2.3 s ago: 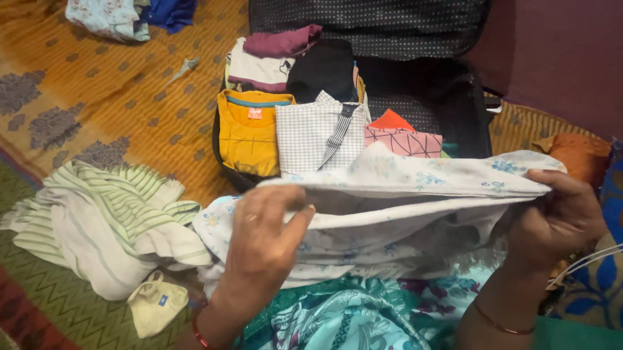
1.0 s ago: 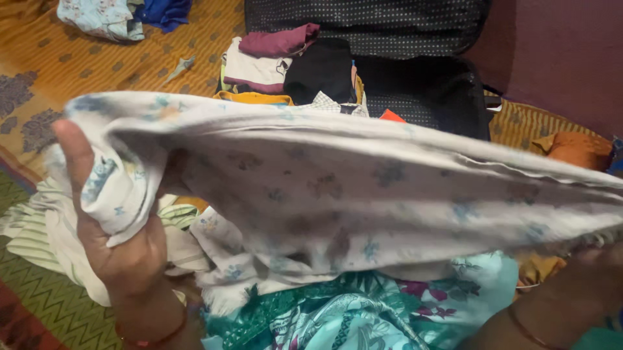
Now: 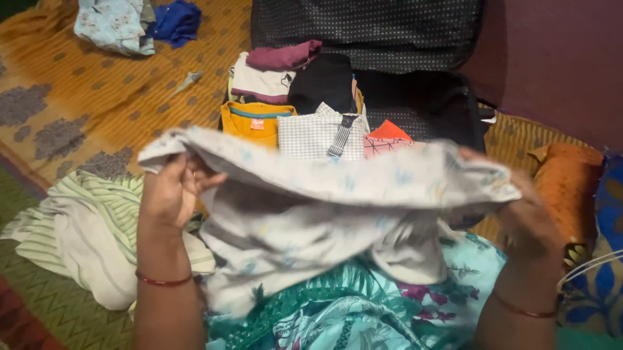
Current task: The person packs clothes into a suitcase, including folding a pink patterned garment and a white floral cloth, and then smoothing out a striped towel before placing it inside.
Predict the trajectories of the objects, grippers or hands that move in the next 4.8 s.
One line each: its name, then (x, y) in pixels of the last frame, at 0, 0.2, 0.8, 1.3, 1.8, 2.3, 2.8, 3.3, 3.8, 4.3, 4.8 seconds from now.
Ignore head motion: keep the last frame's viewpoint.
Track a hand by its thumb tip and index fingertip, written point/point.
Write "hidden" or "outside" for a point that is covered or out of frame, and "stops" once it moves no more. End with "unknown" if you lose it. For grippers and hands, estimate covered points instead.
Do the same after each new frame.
white floral cloth: (326, 204) (349, 131) (325, 254) (333, 187) (318, 183) (312, 178) (325, 178) (317, 175) (320, 177) (320, 178) (318, 186)
left hand: (181, 152)/(184, 138) (187, 137)/(182, 115) (246, 128)/(209, 91) (236, 122)/(177, 82) (240, 203)/(215, 177) (376, 306)/(408, 255) (389, 280)/(404, 253) (235, 225)/(210, 199) (232, 249)/(196, 212) (214, 240)/(212, 214) (139, 241)/(132, 221)
right hand: (496, 174)/(472, 153) (532, 146)/(539, 102) (488, 91)/(563, 43) (435, 131)/(498, 79) (443, 226)/(440, 211) (439, 232)/(419, 216) (486, 227)/(531, 170) (470, 247)/(494, 210) (471, 249)/(500, 214) (508, 243)/(514, 219) (574, 215)/(582, 193)

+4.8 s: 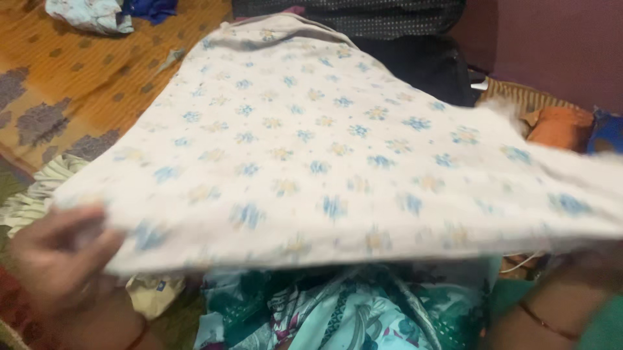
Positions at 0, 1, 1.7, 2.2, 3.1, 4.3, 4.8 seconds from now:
white floral cloth: (302, 160) (318, 153) (321, 154) (329, 153) (315, 155) (315, 151) (296, 150)
left hand: (116, 225)/(107, 205) (213, 127)/(197, 108) (265, 120)/(257, 115) (259, 103)/(239, 73) (161, 161)/(150, 148) (150, 172)/(150, 158) (116, 177)/(111, 160)
right hand: (568, 178)/(578, 154) (485, 139)/(480, 122) (415, 172)/(410, 144) (399, 116)/(404, 91) (354, 142)/(357, 111) (350, 221)/(375, 171) (444, 189)/(434, 172)

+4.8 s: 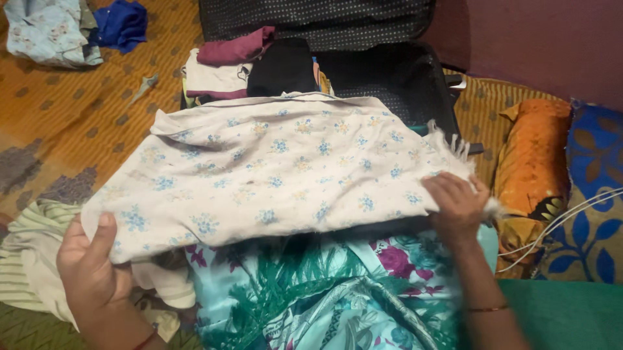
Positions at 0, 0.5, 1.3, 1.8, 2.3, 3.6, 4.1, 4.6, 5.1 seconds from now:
white floral cloth: (287, 173) (296, 155) (311, 178) (322, 178) (311, 173) (308, 175) stops
left hand: (108, 217)/(101, 201) (30, 173)/(6, 154) (119, 171)/(112, 162) (303, 197)/(299, 167) (287, 174)/(275, 140) (260, 176)/(245, 144) (167, 198)/(164, 192) (155, 202)/(164, 193) (151, 200)/(160, 184)
right hand: (436, 197)/(424, 182) (540, 165)/(541, 143) (463, 148)/(463, 136) (373, 167)/(368, 144) (336, 179)/(347, 139) (338, 174)/(339, 147) (296, 177)/(289, 148) stops

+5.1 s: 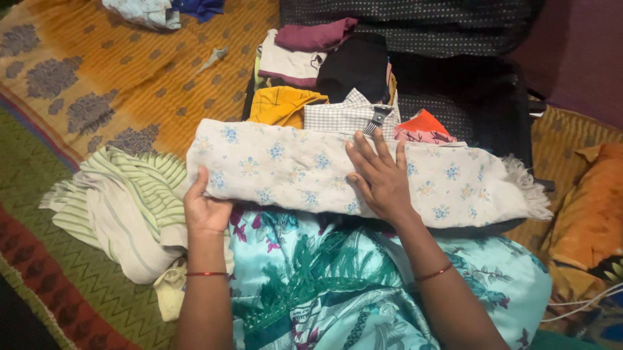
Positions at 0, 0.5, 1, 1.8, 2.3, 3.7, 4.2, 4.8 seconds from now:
white floral cloth: (355, 175) (401, 180) (399, 179) (405, 181) (405, 181) (388, 181) stops
left hand: (203, 168)/(213, 155) (363, 219)/(358, 178) (366, 210)/(332, 154) (359, 196)/(358, 151) (321, 185)/(324, 168) (367, 189)/(361, 146) stops
right hand: (349, 175)/(348, 145) (351, 178)/(350, 150) (384, 165)/(380, 148) (341, 187)/(355, 143) (338, 192)/(356, 146) (473, 220)/(483, 220) (487, 216)/(495, 222) (480, 210)/(492, 196)

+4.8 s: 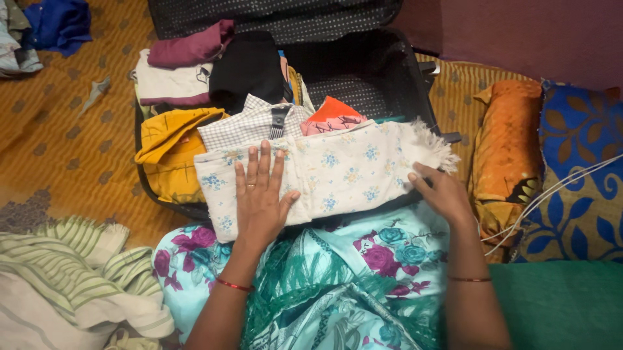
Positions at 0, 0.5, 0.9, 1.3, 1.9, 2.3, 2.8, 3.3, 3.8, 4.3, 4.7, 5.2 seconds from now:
white floral cloth: (316, 177) (319, 179) (309, 182) (321, 179) (320, 180) (296, 180) (294, 180) (297, 182) (267, 187) (265, 194) (248, 196) (240, 196)
left hand: (299, 192)/(279, 152) (299, 193)/(279, 153) (299, 194)/(279, 154) (300, 194)/(279, 154) (300, 195)/(280, 154) (288, 197)/(282, 153) (292, 194)/(316, 162) (293, 194)/(314, 161) (262, 182)/(290, 170) (267, 190)/(281, 171) (189, 190)/(209, 167) (214, 175)/(213, 168)
right hand: (409, 180)/(417, 163) (377, 206)/(383, 188) (359, 217)/(362, 211) (404, 161)/(406, 160) (394, 165)/(396, 147) (321, 170)/(323, 153) (317, 177)/(316, 146) (364, 185)/(377, 153) (279, 233)/(282, 176) (276, 227)/(291, 170) (242, 233)/(251, 179) (239, 236)/(231, 183)

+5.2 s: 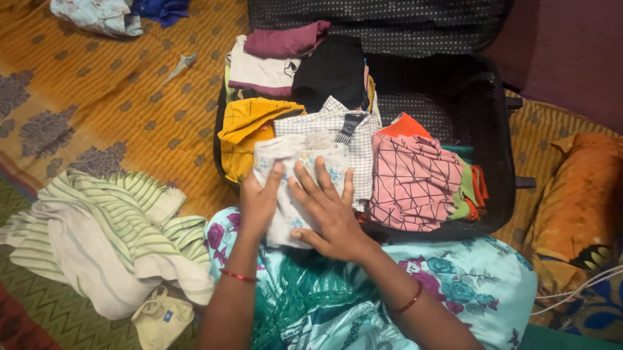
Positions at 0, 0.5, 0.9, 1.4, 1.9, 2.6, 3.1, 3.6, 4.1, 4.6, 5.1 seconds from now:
white floral cloth: (300, 190) (305, 189) (306, 202) (386, 210) (441, 205) (472, 177) (478, 181) (473, 185) stops
left hand: (279, 165)/(278, 158) (286, 163)/(263, 153) (291, 194)/(263, 169) (342, 198)/(329, 169) (393, 205)/(379, 156) (396, 217)/(401, 178) (398, 215)/(403, 177) (397, 213)/(404, 176) (396, 213)/(404, 176) (383, 203)/(390, 180) (169, 218)/(145, 208)
right hand: (293, 228)/(297, 176) (320, 241)/(308, 198) (331, 244)/(314, 208) (385, 236)/(406, 196) (444, 227)/(451, 189) (476, 183)/(512, 139) (452, 173)/(470, 143) (443, 182)/(458, 155) (423, 197)/(444, 163) (441, 197)/(451, 183) (458, 196)/(460, 171)

